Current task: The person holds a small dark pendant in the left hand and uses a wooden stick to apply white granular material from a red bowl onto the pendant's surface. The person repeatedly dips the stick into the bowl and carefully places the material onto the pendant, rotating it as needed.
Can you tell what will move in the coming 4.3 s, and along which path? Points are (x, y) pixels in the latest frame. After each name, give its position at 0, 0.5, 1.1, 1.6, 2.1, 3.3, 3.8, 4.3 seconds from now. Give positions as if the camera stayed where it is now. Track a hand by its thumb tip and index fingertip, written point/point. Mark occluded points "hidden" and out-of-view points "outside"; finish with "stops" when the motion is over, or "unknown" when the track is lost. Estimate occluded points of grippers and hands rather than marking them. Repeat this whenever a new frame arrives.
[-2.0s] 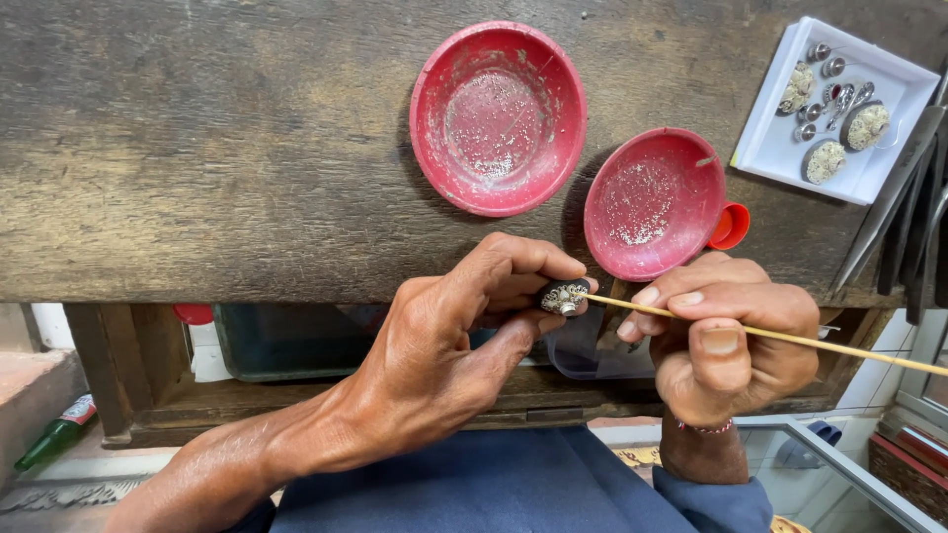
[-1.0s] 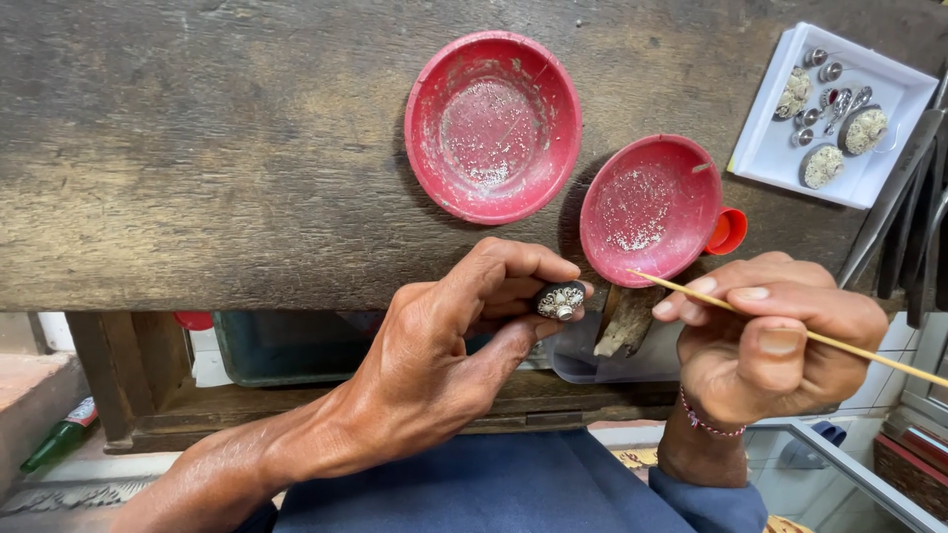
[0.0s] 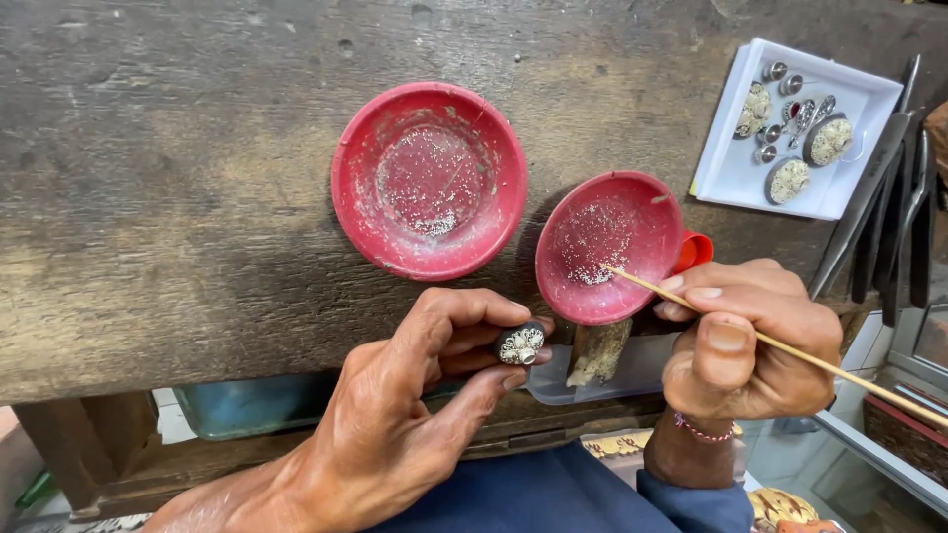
thin wooden stick: (779, 345) (772, 342) (773, 359) (724, 384) stops
left hand: (512, 377)/(513, 314) (514, 380)/(513, 315) (504, 381)/(509, 326) (485, 388)/(512, 341) (485, 387)/(512, 341) (490, 389)/(510, 342) stops
right hand: (728, 311)/(719, 300) (723, 312)/(716, 297) (753, 343)/(724, 332) (690, 372)/(663, 353) (675, 364)/(653, 348) stops

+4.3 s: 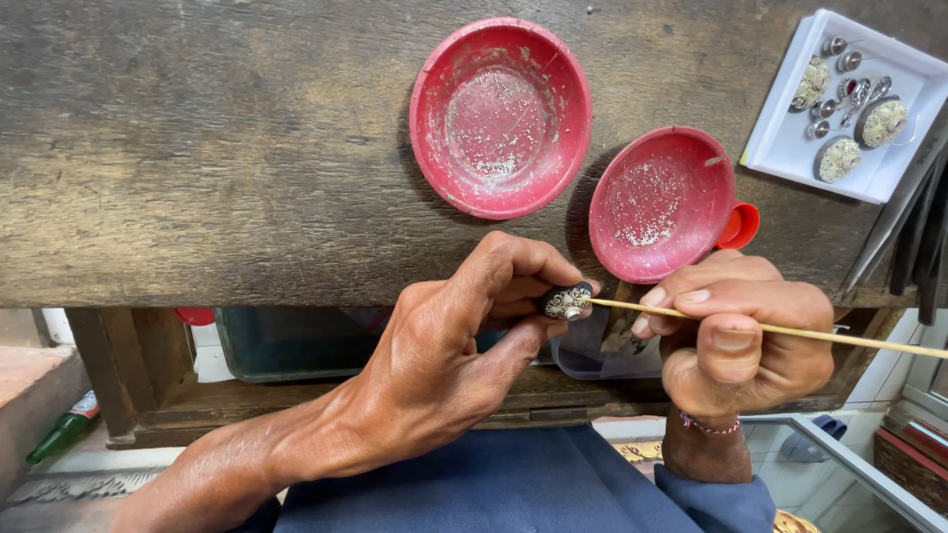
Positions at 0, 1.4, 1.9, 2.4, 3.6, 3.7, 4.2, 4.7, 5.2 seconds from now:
thin wooden stick: (773, 329) (788, 355) (782, 351) (777, 348) (805, 355) (815, 355) (831, 349) (801, 344) (866, 316)
left hand: (543, 328)/(569, 282) (579, 340)/(573, 274) (579, 340)/(573, 274) (578, 339)/(572, 273) stops
right hand: (729, 312)/(705, 300) (732, 329)/(707, 313) (728, 324)/(702, 311) (723, 323)/(698, 311) (777, 342)/(747, 312) (785, 338)/(764, 301) (791, 323)/(767, 287) (745, 309)/(759, 283) (831, 291)/(814, 269)

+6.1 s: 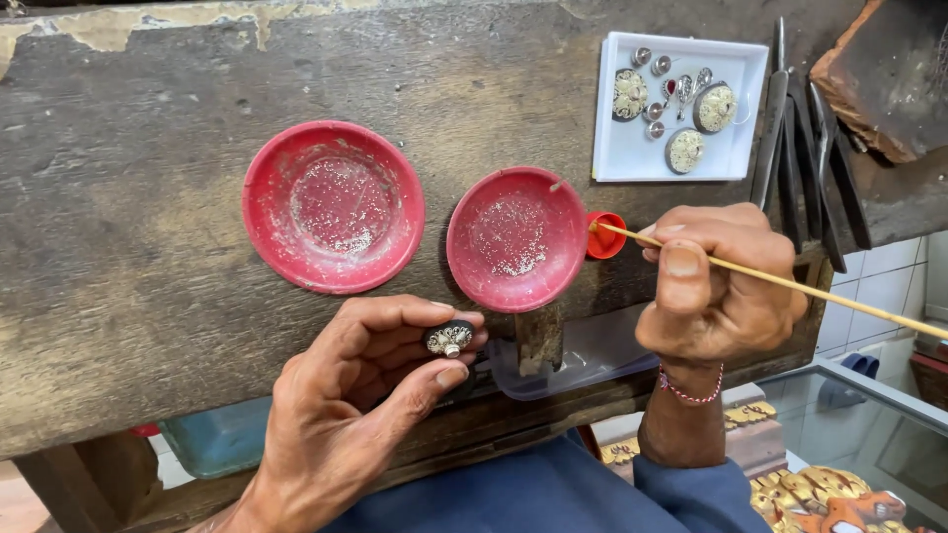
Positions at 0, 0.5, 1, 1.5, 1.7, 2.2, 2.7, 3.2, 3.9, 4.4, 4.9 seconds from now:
dark oval pendant with silver filigree: (449, 338) (450, 339) (453, 341) (447, 347) (448, 350) (450, 350) (451, 352) (452, 352) (455, 353) (435, 358) (421, 362)
thin wooden stick: (778, 280) (775, 277) (788, 276) (671, 356) (657, 353) (655, 347) (650, 341) (646, 317) (683, 304) (603, 338) (530, 310)
left hand: (454, 380)/(442, 320) (455, 379)/(443, 320) (460, 380)/(452, 319) (453, 380)/(444, 327) (452, 380)/(446, 329) (451, 381)/(449, 326) (454, 382)/(450, 330) (456, 383)/(455, 332) (456, 382)/(453, 332) (442, 383)/(437, 332) (422, 381)/(425, 337)
right hand: (688, 242)/(684, 238) (684, 237)/(680, 237) (725, 256)/(710, 253) (620, 350)/(612, 330) (598, 339)/(589, 329) (587, 334)/(581, 326) (586, 335)/(577, 329) (580, 324)/(570, 320) (621, 281)/(632, 264) (556, 315)/(561, 285) (476, 272)/(482, 267)

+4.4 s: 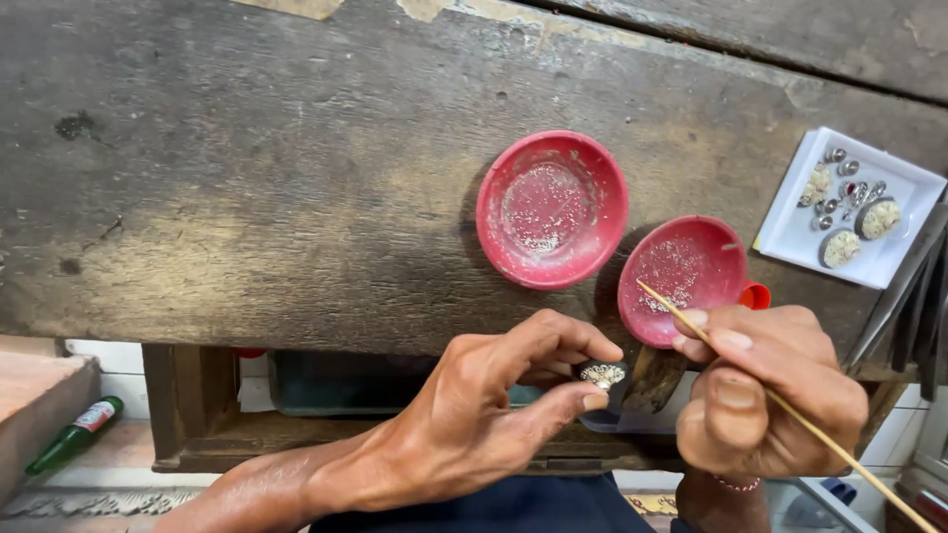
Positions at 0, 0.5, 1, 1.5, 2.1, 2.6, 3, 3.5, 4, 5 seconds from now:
dark oval pendant with silver filigree: (601, 375) (587, 374) (584, 372) (584, 372) (593, 361) (599, 356) stops
thin wooden stick: (785, 404) (722, 359) (701, 353) (700, 357) (785, 411) (815, 410) (808, 402) (803, 398) (802, 398) (842, 408)
left hand: (603, 399)/(609, 351) (584, 391)/(598, 352) (579, 392)/(594, 351) (580, 391)/(593, 351) (592, 386)/(597, 341) stops
right hand: (739, 371)/(742, 343) (667, 308)/(670, 305) (637, 293)/(643, 296) (626, 294)/(631, 292) (715, 364)/(716, 351) (760, 384)/(745, 371) (750, 378)/(731, 363) (736, 375)/(714, 357) (735, 375)/(715, 358) (782, 377)/(765, 364)

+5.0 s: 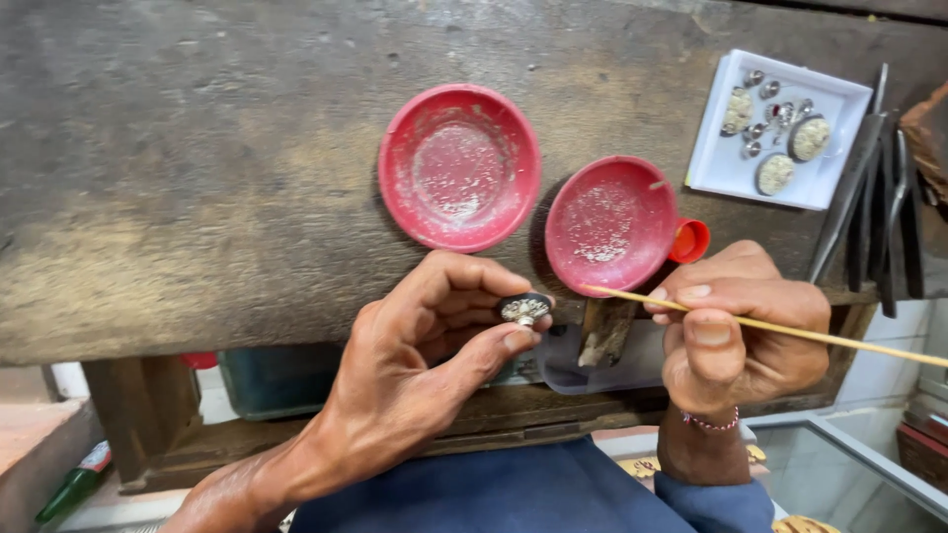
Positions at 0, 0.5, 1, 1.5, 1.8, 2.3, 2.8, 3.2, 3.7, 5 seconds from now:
thin wooden stick: (770, 327) (772, 291) (760, 291) (764, 292) (770, 297) (741, 321) (730, 323) (727, 322) stops
right hand: (708, 305)/(698, 297) (710, 264)/(703, 265) (697, 266)/(695, 264) (695, 263)/(693, 262) (700, 268)/(688, 273) (698, 310)/(689, 306) (668, 310)/(655, 303) stops

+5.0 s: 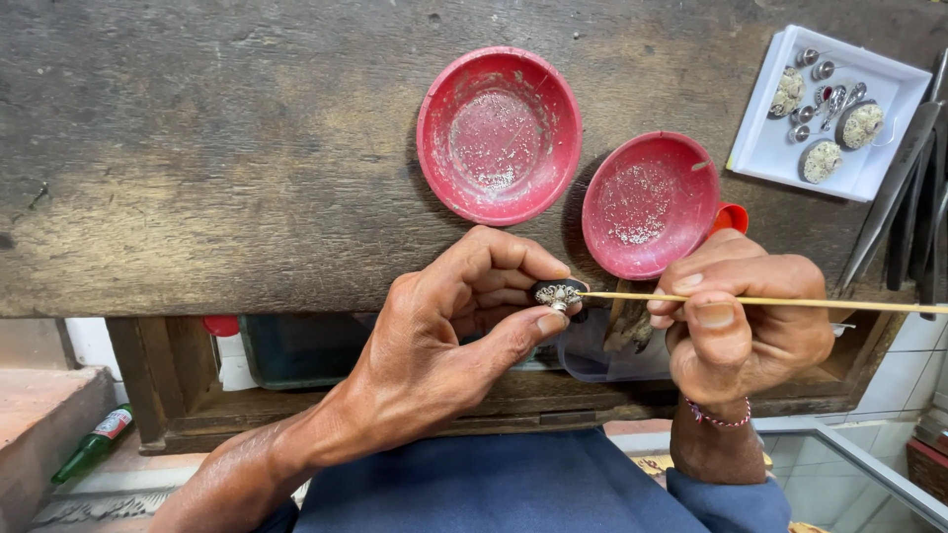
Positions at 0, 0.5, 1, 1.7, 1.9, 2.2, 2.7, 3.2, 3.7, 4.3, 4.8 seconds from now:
thin wooden stick: (766, 301) (768, 300) (768, 301) (804, 319) (822, 312) (930, 298) outside outside outside outside (787, 379)
right hand: (710, 287)/(692, 285) (708, 284)/(698, 285) (708, 284)/(698, 285) (757, 297)/(748, 279) (774, 285)/(776, 269) (869, 253)/(847, 234) (877, 242)/(834, 237) (861, 226)/(819, 221) (862, 228)/(820, 223) (916, 269)/(858, 269) (727, 343)/(709, 321)

